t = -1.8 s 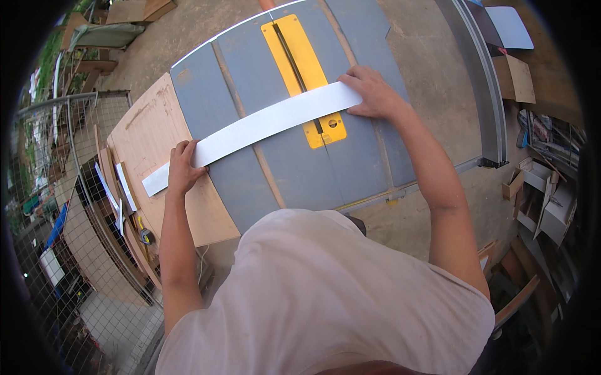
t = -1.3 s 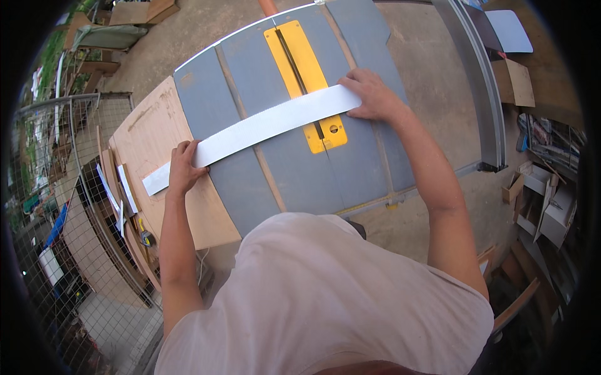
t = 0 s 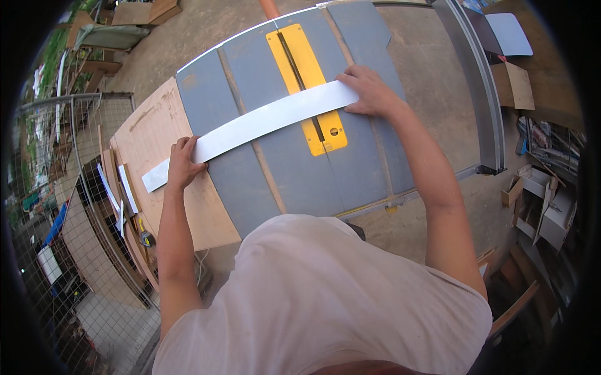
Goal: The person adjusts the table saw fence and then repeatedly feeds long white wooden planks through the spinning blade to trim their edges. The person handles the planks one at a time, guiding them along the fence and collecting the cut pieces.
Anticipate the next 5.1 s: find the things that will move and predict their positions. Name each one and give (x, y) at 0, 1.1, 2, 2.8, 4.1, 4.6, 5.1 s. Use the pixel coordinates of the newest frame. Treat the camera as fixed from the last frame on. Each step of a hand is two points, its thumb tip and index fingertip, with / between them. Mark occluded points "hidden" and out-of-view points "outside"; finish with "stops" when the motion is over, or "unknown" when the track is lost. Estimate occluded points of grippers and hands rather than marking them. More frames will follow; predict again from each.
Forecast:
long white wooden plank: (249, 127) (244, 119) (240, 112) (236, 107) (222, 67) (240, 113) (256, 146)
left hand: (204, 166)/(197, 137) (202, 159)/(195, 129) (200, 152)/(193, 122) (199, 149)/(192, 118) (180, 112)/(179, 85) (182, 159)/(200, 139) (199, 185)/(212, 161)
right hand: (350, 106)/(340, 79) (348, 98)/(338, 71) (346, 90)/(335, 62) (343, 85)/(332, 57) (328, 41)/(316, 17) (368, 71)/(356, 57) (378, 112)/(368, 95)

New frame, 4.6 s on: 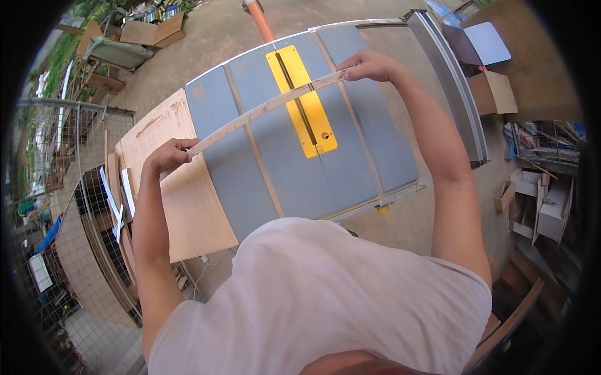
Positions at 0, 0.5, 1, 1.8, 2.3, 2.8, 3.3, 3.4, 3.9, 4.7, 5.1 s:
long white wooden plank: (242, 119) (255, 149) (261, 162) (259, 167) (259, 165) (258, 162) (257, 163) (257, 163) (256, 162) (254, 159) (252, 156)
left hand: (186, 161)/(203, 146) (201, 187)/(213, 167) (218, 194)/(214, 166) (225, 202)/(216, 172) (222, 202)/(214, 170) (221, 201)/(214, 169) (220, 200)/(214, 169) (220, 199)/(214, 169) (221, 198)/(214, 168) (220, 194)/(214, 165) (221, 191)/(213, 161)
right hand: (350, 80)/(340, 71) (361, 114)/(352, 103) (362, 141)/(347, 117) (349, 146)/(336, 123) (349, 147)/(334, 122) (346, 144)/(333, 120) (347, 145)/(333, 121) (347, 144)/(333, 121) (345, 144)/(332, 120) (342, 138)/(330, 115) (341, 135)/(330, 112)

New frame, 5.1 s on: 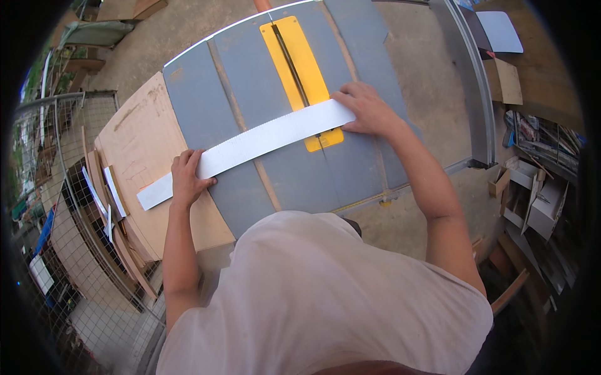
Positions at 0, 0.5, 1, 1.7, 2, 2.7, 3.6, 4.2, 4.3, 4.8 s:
long white wooden plank: (245, 146) (243, 145) (242, 141) (239, 134) (237, 131) (234, 125) (231, 122) (229, 118) (229, 117) (227, 112)
left hand: (212, 183)/(201, 151) (211, 181)/(200, 150) (210, 178)/(199, 146) (208, 171)/(196, 140) unknown
right hand: (347, 122)/(335, 95) (345, 122)/(334, 93) (344, 119)/(333, 91) (342, 110)/(330, 83) (340, 108)/(329, 80) unknown

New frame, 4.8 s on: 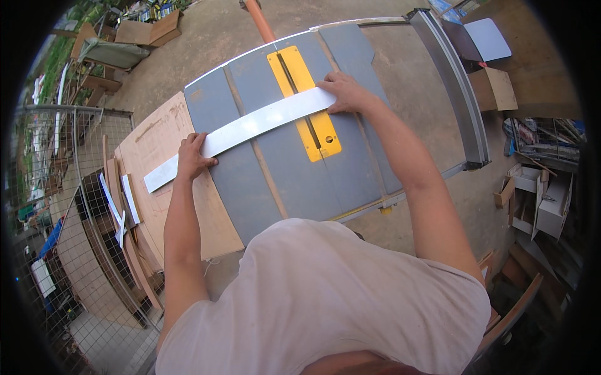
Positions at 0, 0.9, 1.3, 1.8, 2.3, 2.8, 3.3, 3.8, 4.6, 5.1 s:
long white wooden plank: (239, 129) (234, 122) (230, 117) (226, 112) (225, 104) (221, 92) (229, 104) (261, 159) (261, 169) (265, 169)
left hand: (214, 164)/(205, 134) (212, 154)/(202, 125) (212, 148)/(202, 120) (209, 141)/(200, 114) (206, 133)/(198, 106) (202, 122)/(194, 96) (191, 139)/(203, 121) (224, 194)/(221, 164) (229, 202)/(220, 173) (226, 208)/(218, 175)
right hand: (329, 110)/(319, 84) (326, 99)/(316, 74) (326, 92)/(314, 68) (324, 84)/(311, 61) (320, 76)/(307, 54) (312, 64)/(298, 43) (334, 62)/(325, 54) (363, 137)/(352, 111) (357, 145)/(343, 121) (359, 147)/(342, 121)

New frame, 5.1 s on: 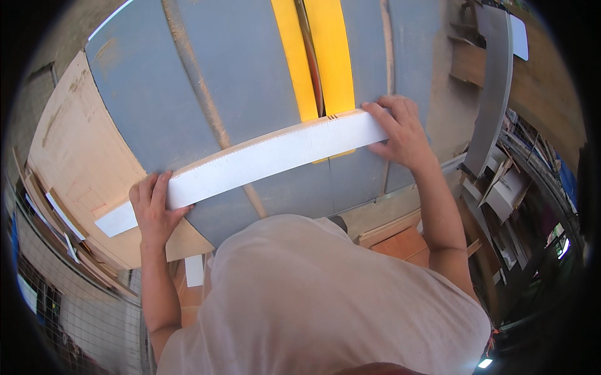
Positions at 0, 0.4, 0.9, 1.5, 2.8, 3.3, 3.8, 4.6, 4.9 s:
long white wooden plank: (239, 166) (240, 160) (239, 156) (230, 147) (217, 141) (215, 138) (212, 132) (206, 124) (205, 122)
left hand: (185, 208)/(166, 172) (181, 205)/(162, 169) (177, 202)/(159, 166) (175, 190)/(155, 157) (172, 180)/(151, 147) (171, 179)/(149, 144) (170, 173)/(148, 138) (166, 166)/(143, 131) (165, 165)/(142, 129)
right hand: (373, 141)/(366, 106) (370, 138)/(365, 104) (366, 132)/(361, 102) (360, 120)/(355, 90) (359, 113)/(353, 78) (360, 109)/(352, 72) (359, 105)/(352, 67) (359, 98)/(351, 58) (359, 94)/(352, 54)

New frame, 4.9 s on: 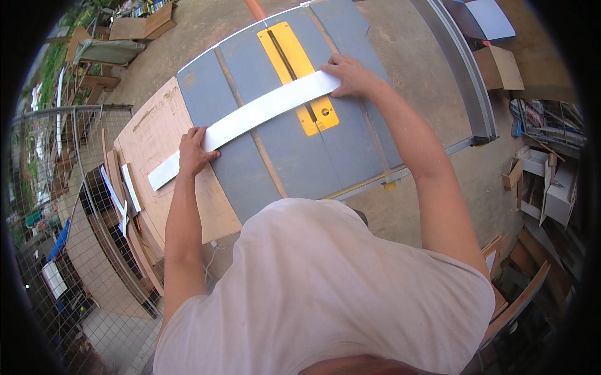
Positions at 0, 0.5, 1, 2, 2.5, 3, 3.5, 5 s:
long white wooden plank: (241, 120) (241, 117) (238, 113) (234, 103) (227, 101) (223, 96) (219, 87) (252, 145)
left hand: (216, 155)/(205, 128) (215, 152)/(204, 125) (213, 150)/(202, 123) (211, 139)/(199, 112) (210, 133)/(199, 105) (209, 125)/(199, 98) (206, 116)/(196, 90) (219, 179)/(221, 155)

